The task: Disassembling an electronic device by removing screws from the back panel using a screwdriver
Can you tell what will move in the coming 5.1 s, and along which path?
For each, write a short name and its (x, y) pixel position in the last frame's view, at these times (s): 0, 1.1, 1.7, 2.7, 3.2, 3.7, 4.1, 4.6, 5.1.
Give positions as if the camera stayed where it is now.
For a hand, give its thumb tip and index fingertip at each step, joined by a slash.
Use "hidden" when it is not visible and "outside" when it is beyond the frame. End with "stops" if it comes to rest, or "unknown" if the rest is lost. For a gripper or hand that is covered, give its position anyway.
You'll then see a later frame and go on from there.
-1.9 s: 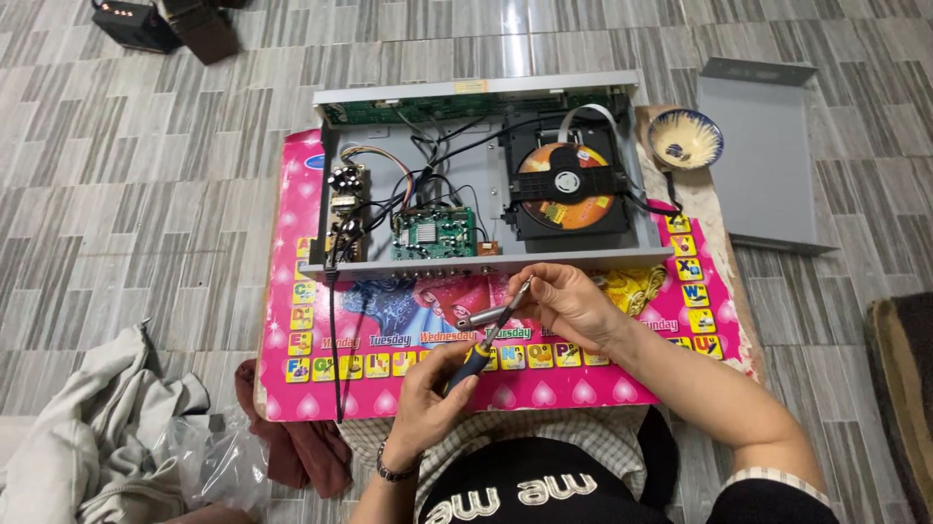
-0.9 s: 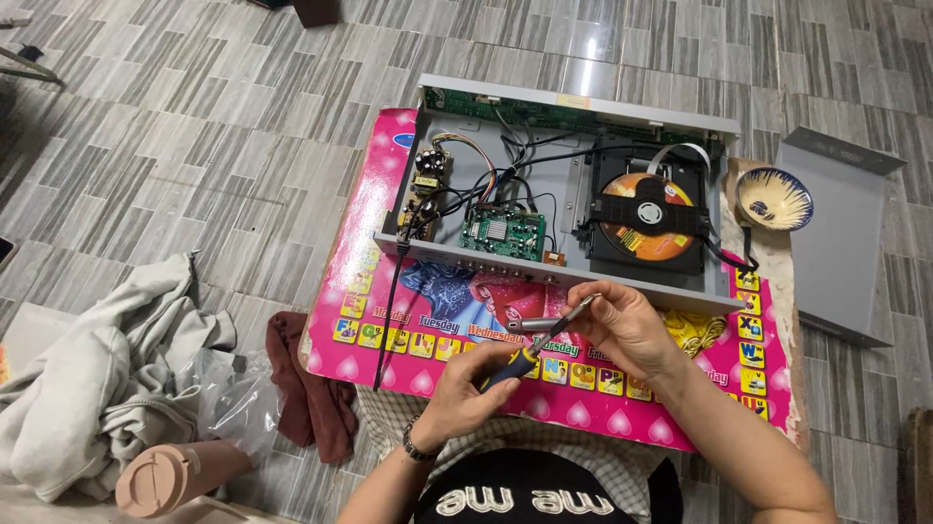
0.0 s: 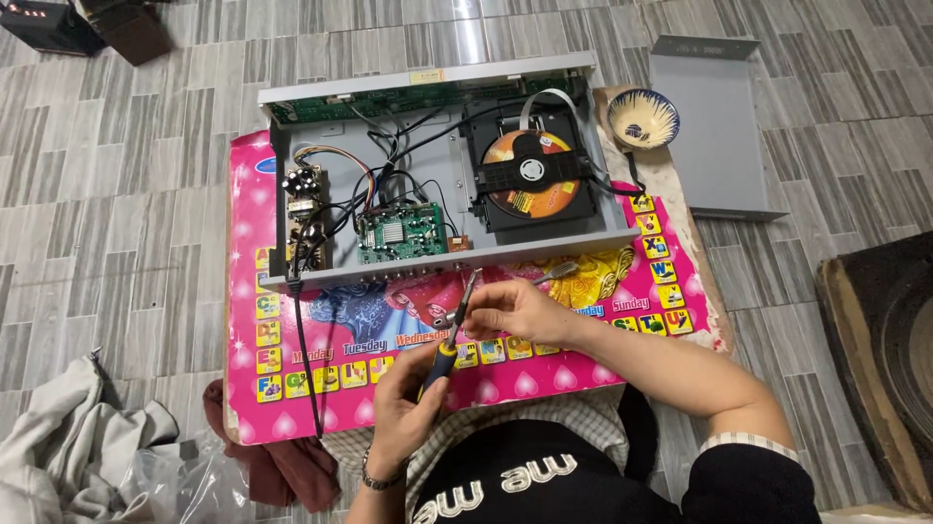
blue and yellow screwdriver: (448, 346) (447, 349) (451, 350) (420, 390) (424, 389) (421, 396) (393, 390) (394, 375) (396, 370)
small metal screw: (480, 271) (478, 272) (483, 273) (439, 313) (445, 312) (436, 313) (387, 308) (385, 293) (385, 292)
left hand: (447, 383)/(443, 346) (447, 384)/(441, 345) (446, 383)/(438, 345) (419, 430)/(414, 399) (424, 422)/(415, 391) (422, 425)/(417, 397) (390, 412)/(395, 396) (389, 395)/(396, 383) (389, 388)/(395, 377)
right hand: (475, 318)/(465, 318) (473, 323)/(464, 325) (476, 323)/(468, 326) (458, 316)/(437, 311) (460, 313)/(442, 306) (439, 309)/(430, 312) (395, 315)/(384, 303) (404, 313)/(390, 294) (404, 311)/(392, 291)

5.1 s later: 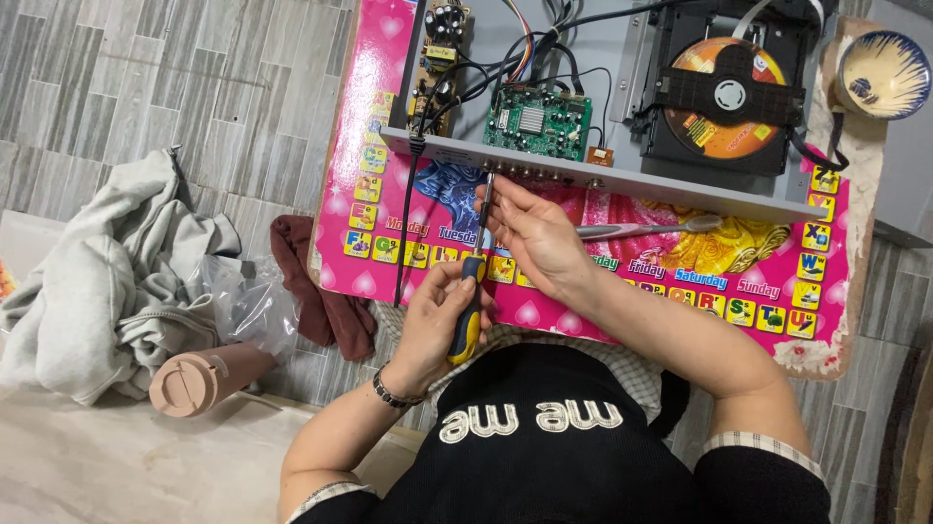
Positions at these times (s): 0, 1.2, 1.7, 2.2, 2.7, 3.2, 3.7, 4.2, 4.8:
blue and yellow screwdriver: (475, 263) (468, 258) (469, 261) (472, 261) (479, 264) (451, 257) (442, 250) stops
left hand: (466, 281)/(472, 270) (443, 296)/(468, 287) (444, 300)/(467, 288) (451, 311)/(471, 302) (464, 327)/(473, 305) (438, 296)/(439, 264) (420, 285)/(429, 253) stops
right hand: (505, 203)/(495, 174) (472, 231)/(461, 200) (465, 246)/(454, 207) (461, 259)/(453, 206) (471, 269)/(460, 216) (508, 233)/(486, 220) (534, 496)/(512, 496) (526, 491)/(500, 481) (510, 489)/(483, 487)

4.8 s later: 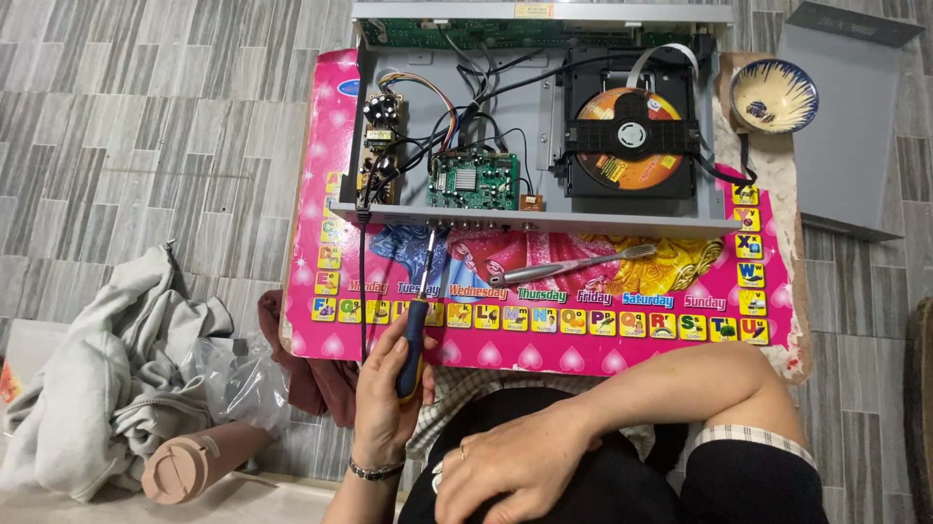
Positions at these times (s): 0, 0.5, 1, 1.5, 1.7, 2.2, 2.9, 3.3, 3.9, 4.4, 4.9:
left hand: (401, 343)/(409, 312) (405, 341)/(413, 311) (403, 342)/(410, 309) (405, 343)/(412, 312) (404, 342)/(411, 310) (409, 342)/(410, 314) (439, 342)/(418, 314) (402, 345)/(402, 321) (419, 350)/(407, 328) (443, 348)/(414, 319) (437, 352)/(396, 320)
right hand: (491, 523)/outside (491, 497)/(463, 494) outside outside/(616, 509) (651, 503)/(595, 453) (466, 224)/(450, 211) (433, 297)/(402, 292) (423, 319)/(407, 308) stops

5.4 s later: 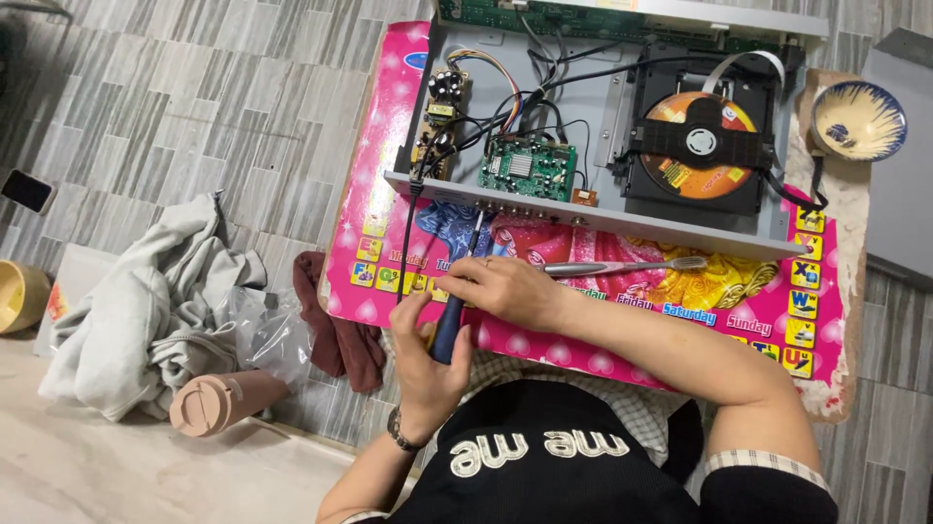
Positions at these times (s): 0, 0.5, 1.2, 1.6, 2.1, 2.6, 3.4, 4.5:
left hand: (469, 329)/(423, 291) (446, 328)/(423, 296) (470, 324)/(455, 306) (471, 328)/(465, 311) (479, 334)/(457, 308) (441, 319)/(444, 294) (439, 320)/(443, 291) (462, 327)/(447, 297)
right hand: (459, 292)/(439, 279) (458, 289)/(437, 276) (456, 294)/(437, 282) (458, 293)/(438, 282) (461, 291)/(443, 283) (496, 207)/(488, 173) (501, 209)/(500, 198) (459, 294)/(455, 298)

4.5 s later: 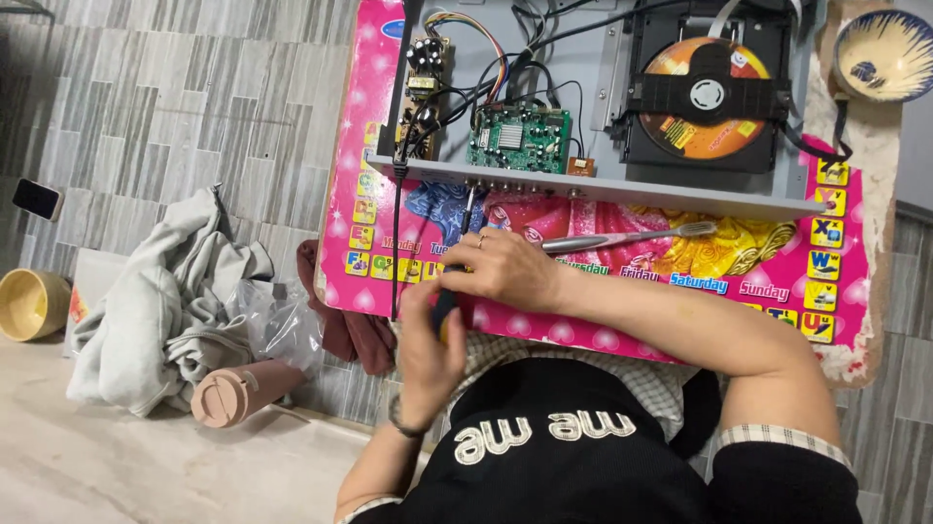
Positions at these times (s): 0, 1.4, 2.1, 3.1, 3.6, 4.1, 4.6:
left hand: (454, 309)/(436, 280) (424, 312)/(442, 297) (465, 313)/(434, 273) (473, 305)/(447, 265) (467, 305)/(447, 268) (436, 296)/(454, 289) (416, 301)/(434, 269)
right hand: (448, 277)/(445, 280) (446, 285)/(431, 265) (489, 177)/(491, 170) stops

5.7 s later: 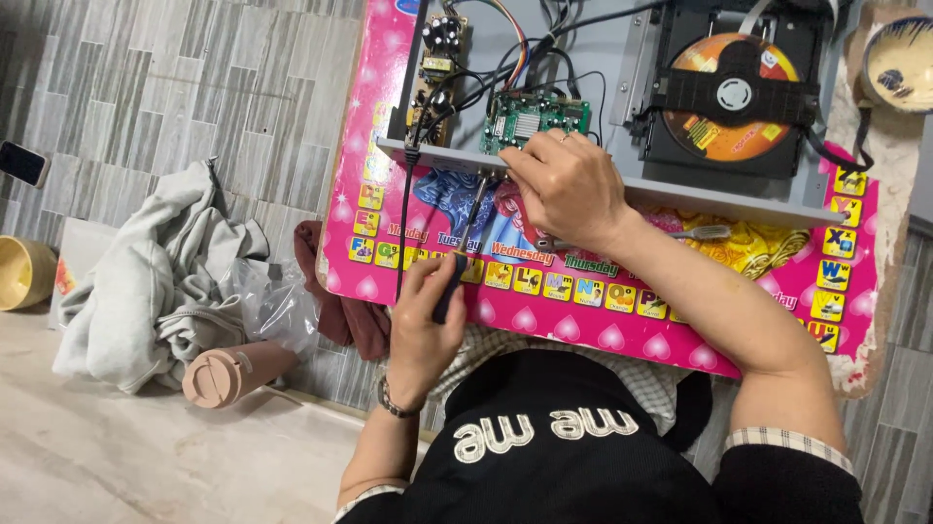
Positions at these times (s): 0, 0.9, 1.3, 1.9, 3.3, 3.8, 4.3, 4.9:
blue and yellow screwdriver: (459, 256) (456, 257) (457, 261) (456, 254) hidden hidden (363, 213) (399, 222)
left hand: (463, 291)/(456, 254) (448, 290)/(445, 255) (448, 302)/(443, 257) (460, 301)/(448, 261) unknown
right hand: (509, 164)/(509, 158) (516, 165)/(507, 149) (511, 164)/(504, 151) (522, 165)/(514, 156) outside outside outside outside

